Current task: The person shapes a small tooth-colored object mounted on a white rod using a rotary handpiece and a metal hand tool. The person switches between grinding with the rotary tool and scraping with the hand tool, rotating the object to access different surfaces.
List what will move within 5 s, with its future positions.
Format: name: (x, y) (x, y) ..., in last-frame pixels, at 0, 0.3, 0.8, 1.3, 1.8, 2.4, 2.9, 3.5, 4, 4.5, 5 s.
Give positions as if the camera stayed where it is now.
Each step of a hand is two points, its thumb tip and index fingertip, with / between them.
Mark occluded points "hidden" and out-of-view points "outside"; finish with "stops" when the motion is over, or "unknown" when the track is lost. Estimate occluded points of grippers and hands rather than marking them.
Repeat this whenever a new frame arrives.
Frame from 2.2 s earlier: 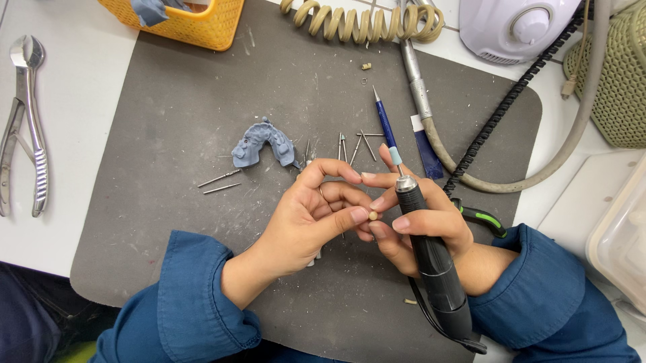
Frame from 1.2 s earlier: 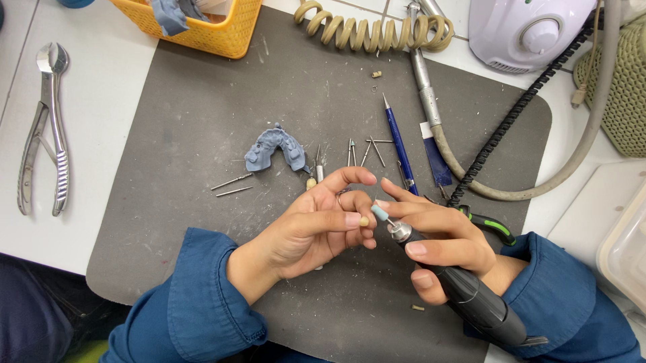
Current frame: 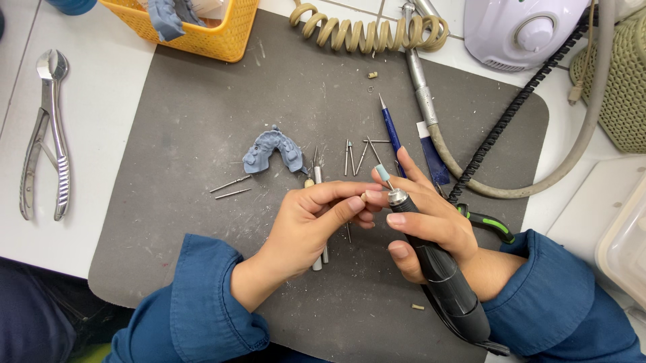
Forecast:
black rotary handpiece: (440, 267) (446, 271) (446, 278) (442, 279) (439, 285) (441, 284) (444, 285) stops
small tooth-colored dental crown: (364, 196) (364, 199) (362, 202) (362, 203) (361, 204) (361, 205) (361, 207) stops
left hand: (357, 201)/(377, 190) (359, 204)/(375, 197) (357, 211)/(371, 200) (359, 211)/(374, 199) (358, 212)/(374, 201) (356, 213)/(368, 198) stops
right hand: (390, 245)/(396, 219) (393, 252)/(398, 219) (400, 258)/(408, 225) (394, 257)/(404, 226) (391, 265)/(397, 234) (395, 267)/(400, 238) (396, 269)/(401, 237) (402, 266)/(407, 235) stops

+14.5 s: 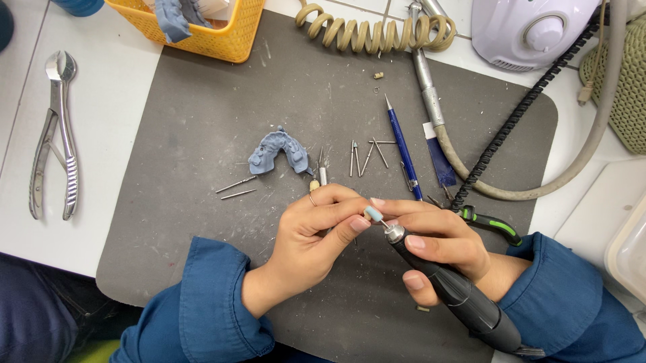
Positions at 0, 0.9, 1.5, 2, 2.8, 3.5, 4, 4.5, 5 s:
black rotary handpiece: (453, 287) (455, 285) (436, 298) (434, 294) (439, 290) (443, 285) (441, 287) (444, 284) (437, 297)
small tooth-colored dental crown: (367, 215) (366, 209) (363, 203) (349, 209) (352, 210) (353, 211) (353, 210) (355, 212) (356, 205)
left hand: (363, 223)/(374, 211) (362, 218)/(373, 210) (356, 212)/(367, 205) (349, 213)/(363, 198) (349, 218)/(362, 200) (350, 217)/(362, 201) (352, 219)/(362, 198) (352, 218)/(363, 203) (349, 219)/(360, 195)
right hand: (407, 272)/(412, 240) (408, 269)/(418, 234) (389, 284)/(397, 262) (384, 276)/(394, 251) (385, 264)/(393, 239) (391, 263)/(401, 235) (388, 266)/(397, 239) (392, 264)/(402, 237) (386, 276)/(391, 258)

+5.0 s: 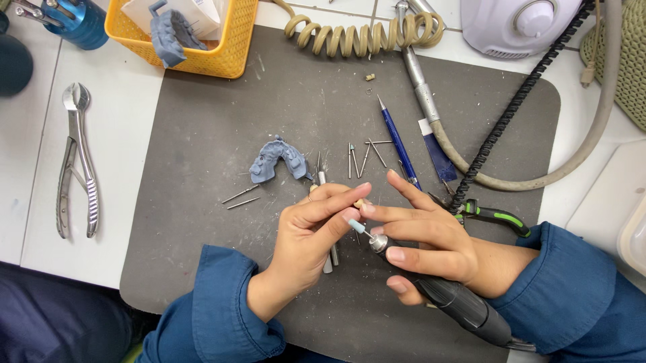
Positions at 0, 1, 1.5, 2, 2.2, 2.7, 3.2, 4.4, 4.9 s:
black rotary handpiece: (444, 291) (446, 284) (452, 279) (456, 277) (455, 278) (456, 274) (456, 282) (452, 284) (450, 283)
small tooth-colored dental crown: (358, 204) (360, 213) (361, 211) (356, 206) (356, 205) (354, 198) (359, 211) stops
left hand: (352, 218)/(362, 193) (357, 219)/(366, 203) (356, 217)/(366, 201) (348, 214)/(361, 197) (348, 213)/(359, 196) (341, 207)/(352, 188) (353, 219)/(350, 186) (352, 221)/(354, 196) (351, 215)/(355, 198)
right hand: (392, 273)/(393, 254) (396, 267)/(401, 242) (403, 261)/(412, 233) (408, 256)/(415, 228) (406, 258)/(413, 231) (410, 255)/(416, 221) (408, 267)/(409, 237) (404, 272)/(404, 242) (404, 271)/(403, 245)

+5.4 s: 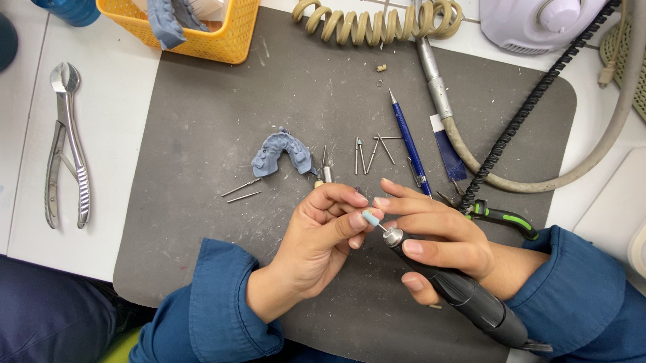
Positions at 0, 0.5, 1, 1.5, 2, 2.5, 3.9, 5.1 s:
black rotary handpiece: (456, 288) (463, 291) (461, 287) (460, 291) (464, 290) (463, 292) (469, 290) (471, 286)
left hand: (357, 215)/(358, 201) (358, 221)/(356, 200) (358, 218)/(357, 200) (353, 215)/(357, 201) (357, 219)/(357, 198) (357, 225)/(354, 199) (360, 228)/(352, 195) (362, 230)/(350, 193)
right hand: (406, 273)/(410, 246) (415, 280)/(416, 251) (410, 273)/(415, 242) (409, 277)/(414, 246) (415, 280)/(420, 248) (413, 280)/(416, 252) (418, 281)/(420, 251) (423, 277)/(424, 243)

